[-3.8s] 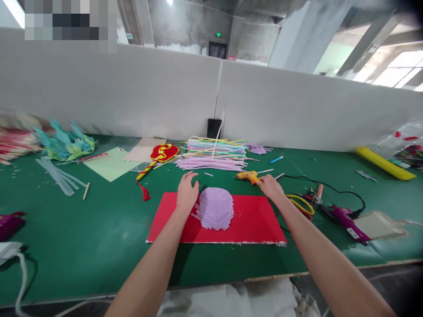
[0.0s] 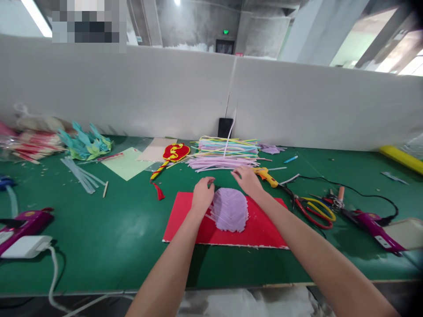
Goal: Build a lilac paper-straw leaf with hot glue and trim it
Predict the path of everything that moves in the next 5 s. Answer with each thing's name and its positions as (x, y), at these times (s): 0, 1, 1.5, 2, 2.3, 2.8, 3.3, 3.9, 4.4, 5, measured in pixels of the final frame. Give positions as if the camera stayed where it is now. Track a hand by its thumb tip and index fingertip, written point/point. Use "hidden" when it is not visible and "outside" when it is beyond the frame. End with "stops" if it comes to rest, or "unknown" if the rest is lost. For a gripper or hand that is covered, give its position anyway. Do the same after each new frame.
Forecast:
lilac paper-straw leaf: (231, 210) (231, 210) (230, 209) (232, 202) (228, 197) (234, 200) (235, 204) (232, 212) stops
red and yellow scissors: (308, 206) (320, 194) (292, 178) (284, 180) (280, 181) (272, 183) (271, 185) (258, 189) (251, 190) (253, 190)
left hand: (211, 185)/(215, 180) (216, 187)/(220, 185) (217, 188)/(218, 192) (221, 181)/(217, 183) (217, 178)/(213, 179) (227, 188)/(226, 183) (229, 192)/(228, 185) (227, 194)/(226, 188) (230, 197)/(226, 195) (229, 196)/(226, 194)
right hand: (232, 174)/(232, 174) (328, 200)/(325, 196) (260, 177)/(263, 188) unknown

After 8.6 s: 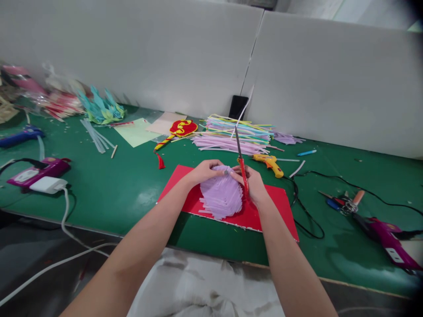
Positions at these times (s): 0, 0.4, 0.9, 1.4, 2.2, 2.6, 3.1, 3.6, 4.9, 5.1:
lilac paper-straw leaf: (221, 193) (220, 195) (220, 195) (221, 194) (219, 197) (220, 192) (223, 182) (236, 167) (235, 164) (234, 160)
red and yellow scissors: (242, 163) (239, 165) (239, 165) (241, 163) (235, 167) (240, 164) (250, 162) (271, 159) stops
left hand: (227, 173)/(224, 171) (226, 169)/(220, 173) (226, 169)/(222, 172) (227, 178)/(225, 172) (225, 168)/(220, 175) (226, 173)/(226, 170) (214, 154)/(216, 158) (227, 166)/(226, 166) (225, 163)/(225, 158) (223, 162)/(221, 157)
right hand: (230, 174)/(233, 170) (229, 176)/(231, 172) (229, 175)/(231, 172) (230, 174)/(233, 171) (226, 179)/(230, 174) (230, 175)/(233, 171) (238, 169)/(241, 165) (257, 160)/(257, 158) stops

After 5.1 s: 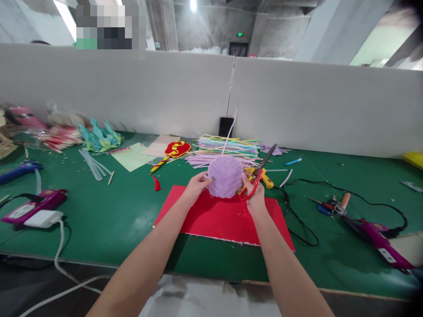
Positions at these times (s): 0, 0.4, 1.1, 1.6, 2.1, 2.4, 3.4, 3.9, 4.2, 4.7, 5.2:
lilac paper-straw leaf: (225, 177) (214, 169) (216, 170) (227, 179) (228, 177) (227, 175) (212, 167) (209, 166) (211, 167) (217, 171) (210, 165)
left hand: (216, 180)/(214, 175) (207, 174)/(204, 168) (208, 175)/(207, 169) (200, 164)/(214, 171) (201, 165)/(212, 174) (219, 182)/(219, 179) (201, 169)/(205, 165) (189, 164)/(202, 162) (191, 164)/(205, 163) (211, 168)/(210, 165) (206, 159)/(208, 154)

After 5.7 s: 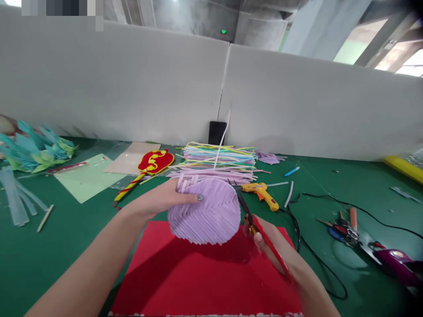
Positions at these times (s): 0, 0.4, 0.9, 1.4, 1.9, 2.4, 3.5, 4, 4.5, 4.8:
lilac paper-straw leaf: (204, 210) (206, 216) (204, 218) stops
left hand: (197, 203)/(204, 181) (204, 205)/(210, 190) (205, 205)/(211, 189) (207, 207)/(212, 197) (206, 206)/(211, 195) (204, 206)/(209, 195) (205, 203)/(208, 185) stops
right hand: (251, 231)/(248, 238) (251, 233)/(254, 242) (250, 235)/(255, 245) (250, 233)/(257, 245) (250, 233)/(257, 245) (248, 234)/(258, 247) (250, 236)/(249, 246) (247, 234)/(250, 245) (247, 234)/(247, 245) (250, 234)/(252, 244)

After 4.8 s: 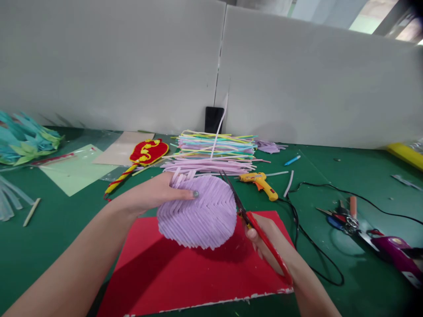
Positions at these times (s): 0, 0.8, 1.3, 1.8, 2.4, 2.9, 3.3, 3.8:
lilac paper-straw leaf: (197, 211) (190, 216) (188, 221) (189, 221) (191, 218) (194, 215) (201, 197) (203, 163)
red and yellow scissors: (248, 217) (251, 217) (246, 226) (245, 226) (245, 224) (244, 221) (253, 207) (255, 206)
left hand: (199, 195)/(204, 175) (188, 198)/(194, 189) (188, 202)/(187, 201) (190, 200)/(192, 197) (192, 197)/(195, 195) (194, 196)/(201, 187) (194, 187)/(199, 172) (191, 167)/(192, 161)
right hand: (248, 227)/(250, 236) (249, 226)/(250, 237) (250, 242)/(245, 249) (251, 241)/(247, 250) (249, 236)/(248, 247) (245, 231)/(248, 245) (246, 210)/(258, 230) (243, 205)/(248, 214)

